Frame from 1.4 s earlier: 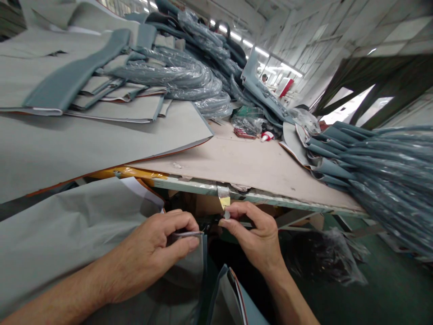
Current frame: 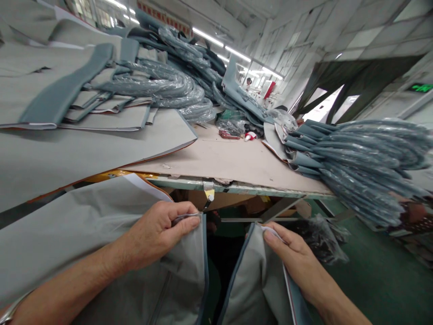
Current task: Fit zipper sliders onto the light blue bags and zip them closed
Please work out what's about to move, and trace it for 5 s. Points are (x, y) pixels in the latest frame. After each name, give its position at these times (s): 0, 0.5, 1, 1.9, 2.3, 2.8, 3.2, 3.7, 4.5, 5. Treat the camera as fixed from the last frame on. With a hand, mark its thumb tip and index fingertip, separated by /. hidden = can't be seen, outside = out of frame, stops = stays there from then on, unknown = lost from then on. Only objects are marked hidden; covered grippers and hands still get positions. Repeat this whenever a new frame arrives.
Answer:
light blue bag with grey lining: (169, 280) (172, 245) (184, 230) (188, 229) (190, 229) (191, 226) (192, 225) (193, 223) (195, 219) (191, 221)
left hand: (201, 218)/(192, 233) (203, 200)/(192, 209) (203, 200)/(193, 212) (210, 199)/(200, 210) (211, 199)/(198, 208) (210, 198)/(199, 207) (210, 195)/(200, 206) (211, 195)/(200, 206) (210, 191)/(198, 204) (207, 201)/(200, 207)
right hand: (263, 230)/(259, 244) (222, 206)/(229, 219) (218, 200)/(226, 212) (215, 201)/(224, 210) (214, 199)/(221, 208) (214, 198)/(223, 207) (214, 196)/(223, 206) (215, 194)/(222, 205) (217, 189)/(219, 200) (214, 198)/(222, 206)

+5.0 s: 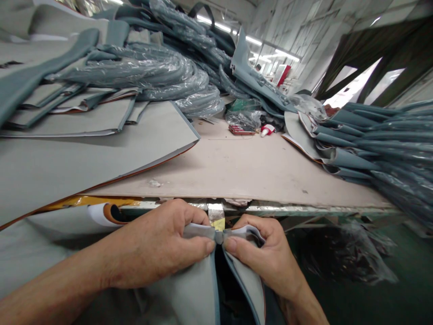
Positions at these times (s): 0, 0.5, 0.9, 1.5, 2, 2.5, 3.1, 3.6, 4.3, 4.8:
light blue bag with grey lining: (186, 293) (187, 294) (188, 293) (196, 290) (192, 288) (190, 291) (190, 290) (196, 284) (195, 284) (191, 286)
left hand: (214, 248)/(202, 255) (214, 248)/(202, 258) (215, 245)/(203, 254) (220, 240)/(206, 251) (221, 240)/(205, 247) (214, 247)/(203, 253) (216, 248)/(204, 252) (219, 241)/(205, 251) (218, 237)/(200, 249) (216, 248)/(203, 254)
right hand: (224, 241)/(238, 251) (223, 239)/(236, 250) (223, 238)/(236, 249) (224, 235)/(231, 246) (223, 229)/(230, 242) (223, 241)/(237, 250) (224, 239)/(236, 248) (223, 239)/(236, 248) (222, 233)/(232, 243) (223, 240)/(236, 249)

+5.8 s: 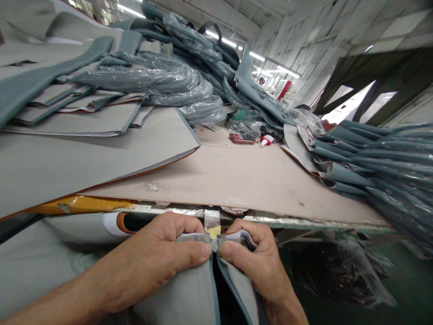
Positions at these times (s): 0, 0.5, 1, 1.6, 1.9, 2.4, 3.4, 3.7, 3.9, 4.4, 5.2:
left hand: (215, 252)/(200, 259) (216, 247)/(196, 256) (212, 245)/(193, 258) (209, 256)/(199, 264) (212, 257)/(198, 264) (210, 254)/(197, 261) (215, 248)/(196, 259) (214, 245)/(198, 254) (212, 244)/(198, 253) (203, 258)/(195, 264) (209, 255)/(196, 261)
right hand: (218, 247)/(229, 256) (218, 239)/(228, 251) (219, 239)/(226, 251) (213, 265)/(226, 261) (216, 265)/(227, 262) (215, 259)/(225, 260) (215, 254)/(226, 256) (217, 243)/(226, 253) (216, 240)/(226, 251) (214, 256)/(228, 258) (215, 260)/(228, 258)

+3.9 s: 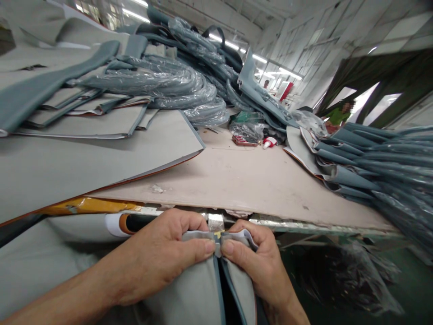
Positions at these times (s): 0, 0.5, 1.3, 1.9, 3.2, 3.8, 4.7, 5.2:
light blue bag with grey lining: (189, 293) (187, 296) (188, 299) (189, 296) (182, 297) (177, 321) hidden hidden
left hand: (217, 247)/(202, 255) (208, 261)/(200, 266) (214, 258)/(201, 264) (217, 256)/(202, 259) (218, 231)/(205, 247) (229, 228)/(215, 236) unknown
right hand: (222, 242)/(231, 254) (219, 258)/(232, 261) (220, 262)/(233, 261) (220, 259)/(231, 258) (226, 226)/(232, 242) (248, 252)/(243, 250) (302, 316)/(269, 254) unknown

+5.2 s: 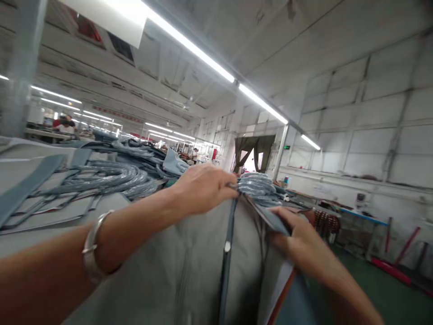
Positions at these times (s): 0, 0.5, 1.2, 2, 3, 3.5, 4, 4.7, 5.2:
light blue bag with grey lining: (203, 266) hidden hidden hidden hidden outside outside outside outside
metal zipper slider: (227, 246) outside hidden outside outside outside outside outside outside
left hand: (236, 192)/(229, 194) outside unknown

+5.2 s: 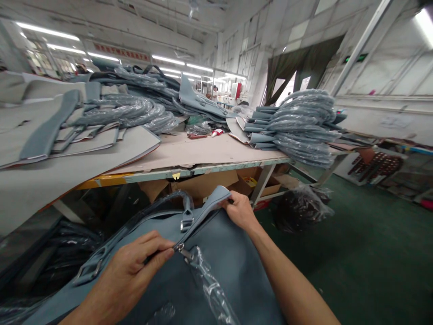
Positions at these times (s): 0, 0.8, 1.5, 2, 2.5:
light blue bag with grey lining: (186, 266) (169, 277) (158, 286) (168, 258) (183, 226)
metal zipper slider: (181, 247) (187, 249) (186, 251) (223, 215) (224, 209)
left hand: (175, 248)/(176, 259) (173, 259)/(182, 249) (171, 264)/(178, 250) (163, 270)/(172, 259) unknown
right hand: (219, 203)/(216, 204) (210, 232)/(209, 232) (194, 247)/(195, 254) (231, 217)/(231, 223) (237, 211)/(233, 217)

